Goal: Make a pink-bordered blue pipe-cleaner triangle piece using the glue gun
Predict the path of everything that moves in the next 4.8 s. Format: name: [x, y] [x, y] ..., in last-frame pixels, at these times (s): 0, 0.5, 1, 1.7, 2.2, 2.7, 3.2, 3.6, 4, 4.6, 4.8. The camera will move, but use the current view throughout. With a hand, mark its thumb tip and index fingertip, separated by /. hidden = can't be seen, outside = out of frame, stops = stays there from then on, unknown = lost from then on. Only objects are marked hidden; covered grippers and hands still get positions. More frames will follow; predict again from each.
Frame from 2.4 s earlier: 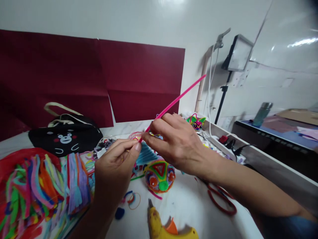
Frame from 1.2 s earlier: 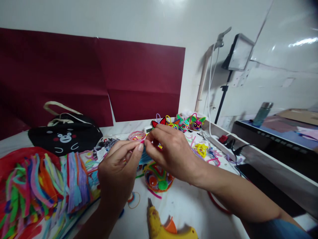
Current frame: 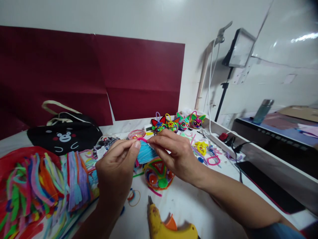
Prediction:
pink pipe cleaner: [144, 139] [143, 140] [144, 139] [144, 141] [147, 144] [151, 146] [152, 146] [152, 147] [153, 148] stops
left hand: [138, 144]/[139, 143] [139, 143]/[139, 142] [140, 142]/[137, 140] [142, 142]/[139, 140] [139, 140]/[136, 138] [138, 140]/[134, 138] [139, 141]/[135, 138] [138, 141]/[135, 139] [140, 141]/[137, 139] [141, 141]/[138, 138] [145, 142]/[140, 136]
right hand: [154, 146]/[145, 145] [153, 146]/[144, 146] [154, 145]/[144, 143] [155, 147]/[144, 145] [157, 152]/[146, 145] [156, 155]/[148, 145] [157, 153]/[150, 149] [156, 151]/[150, 151] [154, 152]/[152, 154] [154, 151]/[154, 153] [155, 149]/[155, 152]

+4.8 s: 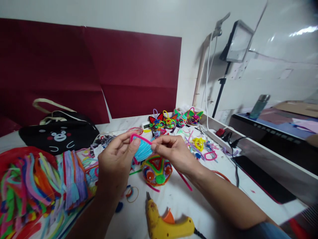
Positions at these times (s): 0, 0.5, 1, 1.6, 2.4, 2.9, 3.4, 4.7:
left hand: [140, 139]/[135, 134] [146, 143]/[143, 140] [146, 143]/[143, 141] [146, 142]/[143, 143] stops
right hand: [150, 146]/[151, 149] [150, 147]/[149, 148] [153, 146]/[145, 143] [153, 150]/[144, 145] [151, 154]/[141, 147] [150, 153]/[142, 145] [151, 152]/[142, 149] [156, 147]/[146, 144]

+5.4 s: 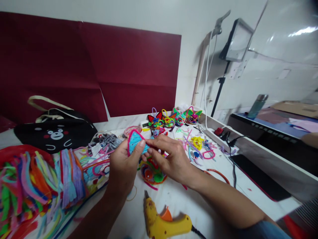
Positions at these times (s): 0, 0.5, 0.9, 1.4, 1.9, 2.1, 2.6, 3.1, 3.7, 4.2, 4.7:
pink pipe cleaner: [146, 141] [149, 145] [150, 146] [152, 150] [149, 149] [144, 149] [142, 148] [138, 145] [145, 148] [148, 147] [149, 144]
blue pipe-cleaner triangle: [137, 143] [137, 143] [136, 143] [135, 142] [127, 140] [122, 139] [117, 138] [116, 138] [126, 139] [131, 139] [128, 139]
left hand: [145, 142]/[144, 147] [143, 141]/[142, 143] [142, 140]/[141, 142] [140, 138]/[139, 135] [128, 134]/[127, 139] [123, 133]/[121, 138] [120, 132]/[117, 137] [119, 133]/[115, 137] [130, 135]/[125, 137] [135, 137]/[129, 137] unknown
right hand: [151, 149]/[141, 145] [149, 150]/[141, 141] [149, 150]/[143, 140] [151, 146]/[147, 139] [159, 140]/[157, 139] [168, 170]/[164, 175] outside/[164, 224] outside/[160, 216] [179, 231]/[166, 208] [212, 181]/[207, 175] [218, 183]/[213, 175]

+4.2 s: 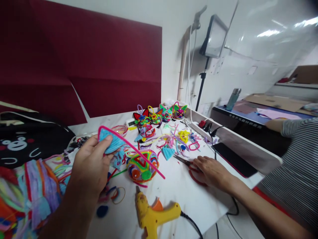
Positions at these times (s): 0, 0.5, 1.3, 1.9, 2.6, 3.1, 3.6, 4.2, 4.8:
pink pipe cleaner: [132, 147] [134, 142] [136, 135] [136, 130] [139, 128] [140, 127] [142, 127] [164, 154] [190, 186]
blue pipe-cleaner triangle: [111, 141] [106, 141] [96, 143] [83, 148] [88, 149] [94, 149] [99, 148] [105, 149] [118, 147]
red-handled scissors: [191, 167] [194, 165] [136, 199] [117, 186] [112, 179] [115, 174] [118, 172] [122, 170] [164, 151]
right hand: [198, 170]/[193, 166] [203, 172]/[198, 165] [127, 208]/[140, 191] [120, 175]/[124, 170] [114, 165]/[120, 162] [117, 161]/[122, 161] [121, 161]/[124, 160] [125, 159]/[128, 160] [160, 150]/[164, 148]

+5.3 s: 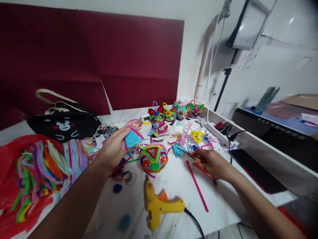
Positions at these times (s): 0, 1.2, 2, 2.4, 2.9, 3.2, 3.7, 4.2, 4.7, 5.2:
pink pipe cleaner: [197, 186] [197, 186] [197, 186] [197, 186] [197, 186] [197, 186] [197, 186] [199, 182] [200, 178] [183, 140]
blue pipe-cleaner triangle: [133, 138] [109, 204] stops
blue pipe-cleaner triangle: [178, 149] [178, 149] [178, 149] [178, 149] [178, 145] [167, 124] [140, 131] [145, 135] [142, 135] [149, 141]
red-handled scissors: [196, 159] [206, 168] [202, 160] [209, 166] [210, 168] [193, 170] [184, 177] stops
left hand: [131, 130]/[130, 129] [115, 194]/[116, 184] [138, 159]/[141, 154] [179, 148]/[181, 145] [179, 146]/[179, 142] [166, 130]/[161, 129] [139, 141]/[133, 140] [145, 144]/[142, 137] [141, 146]/[136, 140] [145, 146]/[143, 146]
right hand: [195, 162]/[194, 159] [210, 171]/[204, 167] [206, 164]/[201, 160] [215, 170]/[210, 168] [215, 173]/[209, 169] [195, 174]/[194, 171] [190, 166]/[191, 166] [192, 163]/[195, 164] [190, 160]/[190, 162] [174, 130]/[173, 126]

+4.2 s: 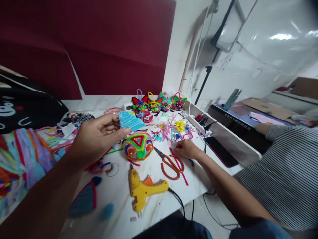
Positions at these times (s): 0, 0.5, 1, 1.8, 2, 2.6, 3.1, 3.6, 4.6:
pink pipe cleaner: [179, 167] [181, 163] [173, 124] [126, 128] [125, 128] [132, 117] [132, 115] [131, 113] [166, 127]
blue pipe-cleaner triangle: [130, 122] [126, 122] [134, 128] [135, 136] [135, 136] [132, 129] [132, 127] [131, 124] [128, 124]
left hand: [131, 131]/[127, 123] [126, 133]/[120, 127] [131, 133]/[128, 134] [133, 138]/[130, 140] [133, 137]/[126, 145] [122, 127]/[125, 136] [123, 126]/[126, 127] [124, 126]/[127, 129] [126, 127]/[121, 124]
right hand: [174, 150]/[177, 152] [173, 148]/[173, 149] [164, 116]/[162, 112] [139, 128]/[129, 131] [136, 128]/[130, 131] [144, 118]/[140, 116] [141, 117]/[140, 119] [136, 116]/[139, 120] [162, 127]/[166, 136]

